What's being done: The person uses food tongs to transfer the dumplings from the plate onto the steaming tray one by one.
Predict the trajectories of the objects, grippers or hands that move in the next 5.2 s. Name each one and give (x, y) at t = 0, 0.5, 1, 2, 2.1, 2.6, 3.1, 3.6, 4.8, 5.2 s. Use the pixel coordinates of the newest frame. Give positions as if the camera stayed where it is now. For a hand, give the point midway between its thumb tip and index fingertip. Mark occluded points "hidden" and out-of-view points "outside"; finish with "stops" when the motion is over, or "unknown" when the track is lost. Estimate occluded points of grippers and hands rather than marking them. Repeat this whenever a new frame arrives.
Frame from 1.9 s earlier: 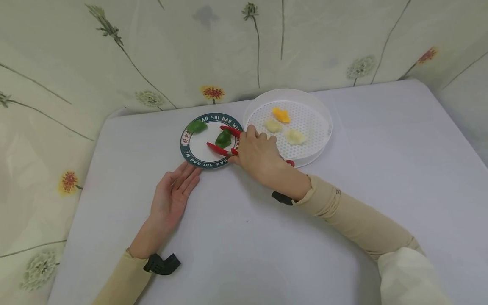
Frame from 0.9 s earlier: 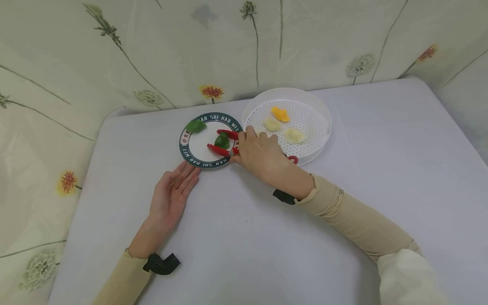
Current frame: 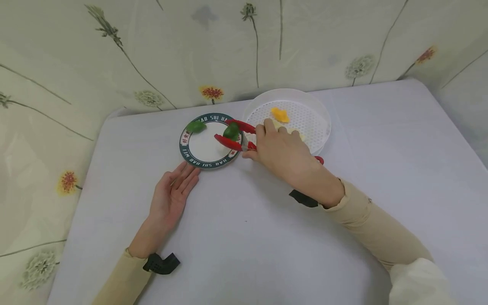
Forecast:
red food tongs: (249, 142) (274, 139) (293, 145) (292, 149) (290, 148) (280, 144) (248, 145) (221, 143) (213, 136) (214, 137)
green dumpling: (232, 131) (256, 126) (275, 132) (282, 145) stops
right hand: (266, 149) (290, 146) (309, 155) (308, 159) (306, 158) (297, 154) (265, 150) (238, 145) (228, 137) (230, 139)

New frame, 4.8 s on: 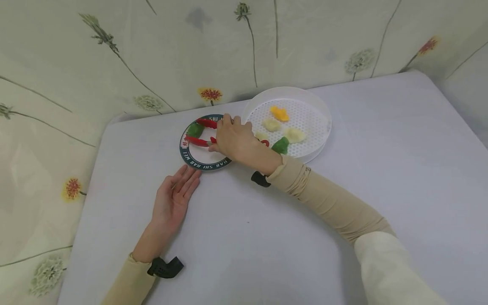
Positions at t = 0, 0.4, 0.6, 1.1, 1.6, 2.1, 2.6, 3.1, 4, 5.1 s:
red food tongs: (212, 138) (213, 138) (215, 140) (222, 145) (230, 143) (254, 134) (288, 125) (315, 124) (319, 125) (310, 127)
green dumpling: (195, 130) (197, 131) (198, 133) (204, 139) (208, 135) (229, 123) (261, 111) (291, 109) (299, 113) (295, 113)
right hand: (228, 138) (230, 140) (231, 142) (239, 147) (246, 147) (270, 139) (303, 135) (329, 132) (334, 135) (324, 135)

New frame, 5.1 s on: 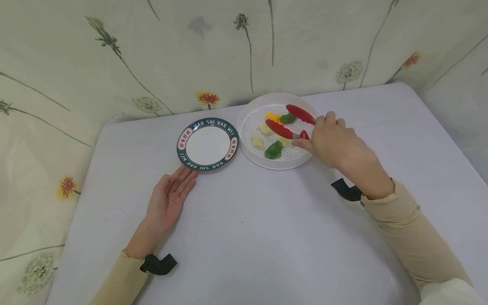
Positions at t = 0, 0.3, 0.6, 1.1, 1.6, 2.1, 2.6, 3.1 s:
red food tongs: (303, 131) (286, 136) (264, 144) (222, 161) (217, 161) stops
right hand: (316, 139) (300, 142) (278, 145) (237, 159) (232, 158) (232, 162) (232, 160) (231, 157)

